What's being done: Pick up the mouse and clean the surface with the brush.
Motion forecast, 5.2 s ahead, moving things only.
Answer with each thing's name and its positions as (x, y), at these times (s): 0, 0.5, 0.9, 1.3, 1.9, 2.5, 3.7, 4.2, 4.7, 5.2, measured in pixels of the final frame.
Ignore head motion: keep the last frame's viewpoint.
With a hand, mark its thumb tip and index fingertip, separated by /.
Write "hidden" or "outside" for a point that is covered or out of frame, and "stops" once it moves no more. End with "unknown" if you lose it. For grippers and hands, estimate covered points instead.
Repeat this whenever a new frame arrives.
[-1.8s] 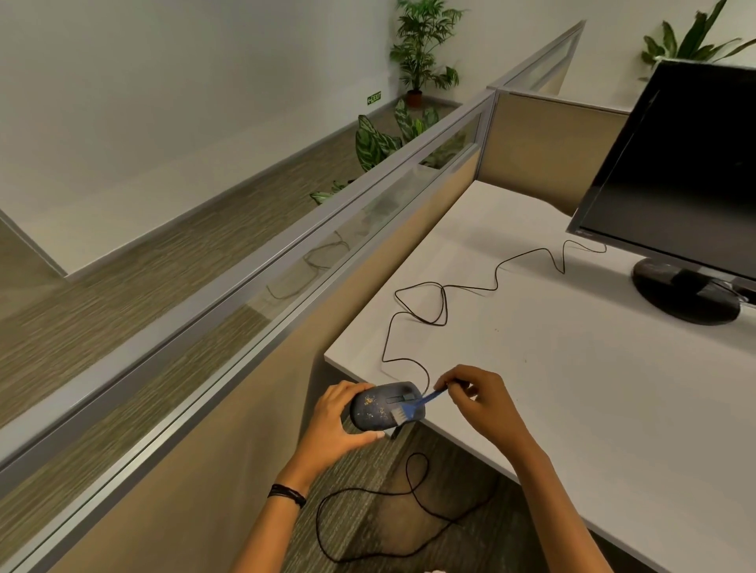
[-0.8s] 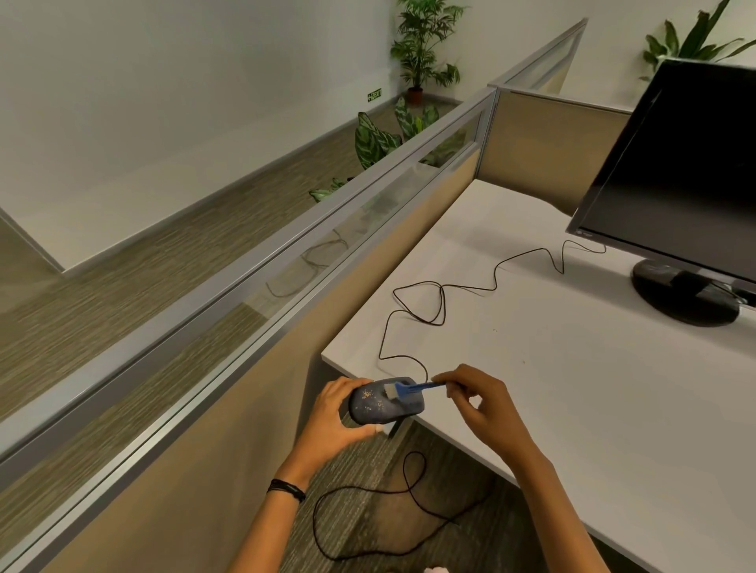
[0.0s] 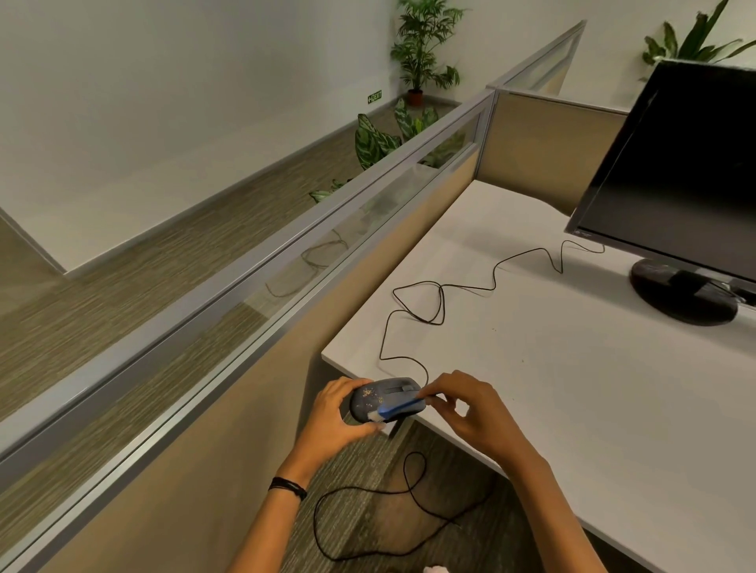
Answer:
small blue brush: (404, 406) (392, 411) (417, 389) (416, 393) (414, 396) (415, 385) (426, 401) (421, 370) (419, 381) (395, 402)
right hand: (425, 402)/(413, 395) (417, 406)/(402, 399) (439, 390)/(428, 384) (439, 392)/(426, 390) (440, 393)/(426, 392) (441, 384)/(425, 382) (451, 393)/(435, 392) (443, 377)/(428, 370) (442, 380)/(426, 377) (419, 395)/(408, 391)

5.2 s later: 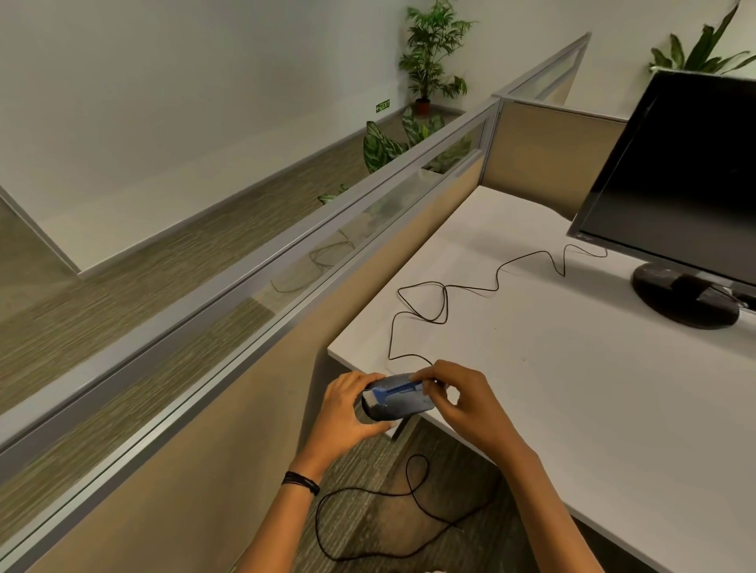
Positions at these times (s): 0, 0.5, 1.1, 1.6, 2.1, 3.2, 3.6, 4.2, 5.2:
small blue brush: (398, 390) (412, 391) (407, 395) (417, 394) (436, 406) (437, 402) (418, 380) (407, 385) (395, 381)
right hand: (421, 383)/(411, 379) (436, 379)/(424, 382) (435, 384)/(420, 386) (444, 384)/(429, 386) (454, 387)/(442, 394) (463, 386)/(445, 389) (444, 372)/(429, 369) (440, 369)/(415, 366) (431, 389)/(408, 378)

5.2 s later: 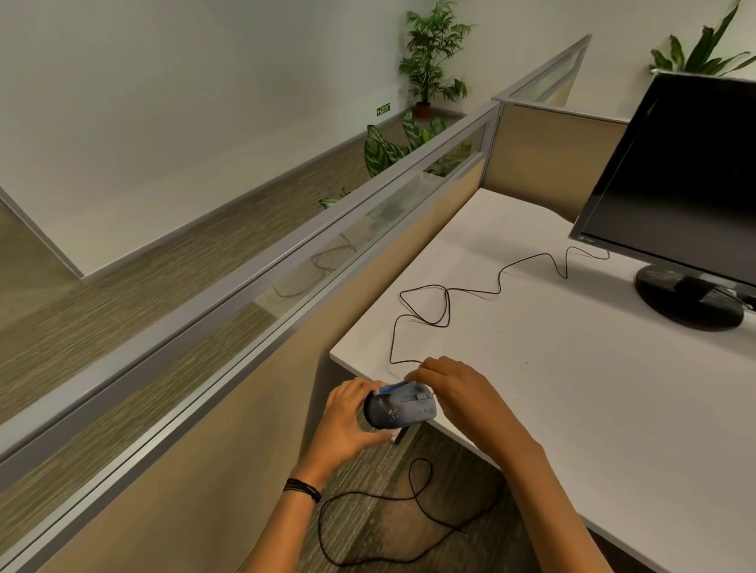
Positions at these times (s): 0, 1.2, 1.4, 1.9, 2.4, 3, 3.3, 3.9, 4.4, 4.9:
dark gray wired mouse: (399, 405) (397, 407) (393, 406) (397, 410) (394, 407) (389, 403) (383, 401) (386, 403) (385, 400) (389, 392)
small blue brush: (398, 385) (399, 399) (413, 414) (406, 408) (424, 414) (413, 391) (429, 402) (435, 411) (424, 410) (433, 401)
left hand: (398, 430)/(387, 386) (395, 431)/(385, 386) (395, 429)/(385, 386) (396, 434)/(384, 390) (397, 430)/(382, 386) (388, 427)/(374, 381) (387, 424)/(371, 382) (387, 426)/(374, 383) (387, 424)/(374, 381) (389, 417)/(376, 376)
right hand: (434, 393)/(411, 382) (428, 412)/(413, 395) (442, 421)/(422, 406) (432, 406)/(418, 397) (438, 403)/(422, 394) (444, 385)/(427, 384) (452, 392)/(438, 395) (455, 398)/(443, 403) (449, 399)/(436, 403) (463, 395)/(450, 395)

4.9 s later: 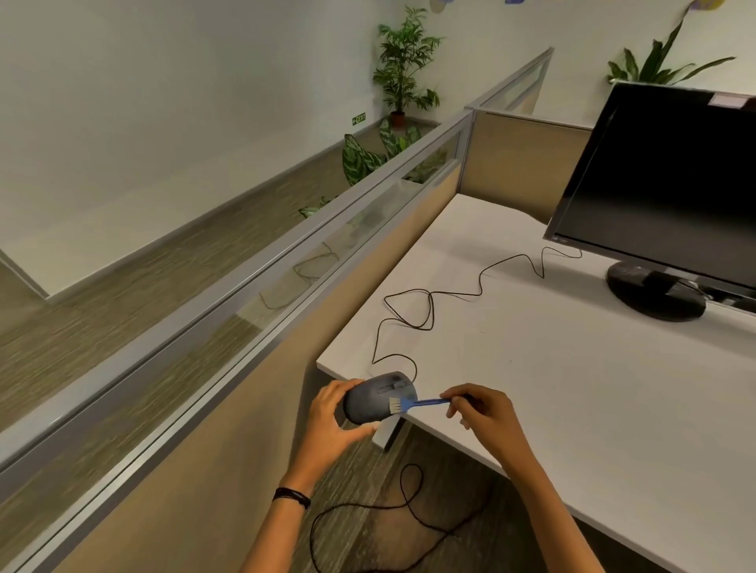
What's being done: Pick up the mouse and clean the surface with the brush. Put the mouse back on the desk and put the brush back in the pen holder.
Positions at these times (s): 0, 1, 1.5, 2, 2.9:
dark gray wired mouse: (379, 397) (480, 367) (506, 355) (505, 355) (519, 352)
small blue brush: (423, 403) (604, 399) (665, 390) outside outside
left hand: (380, 422)/(365, 382) (481, 392)/(460, 361) (508, 382)/(484, 354) (505, 381)/(480, 356) (674, 373)/(668, 351)
right hand: (453, 396)/(439, 396) (637, 410)/(622, 402) (697, 403)/(682, 394) outside outside

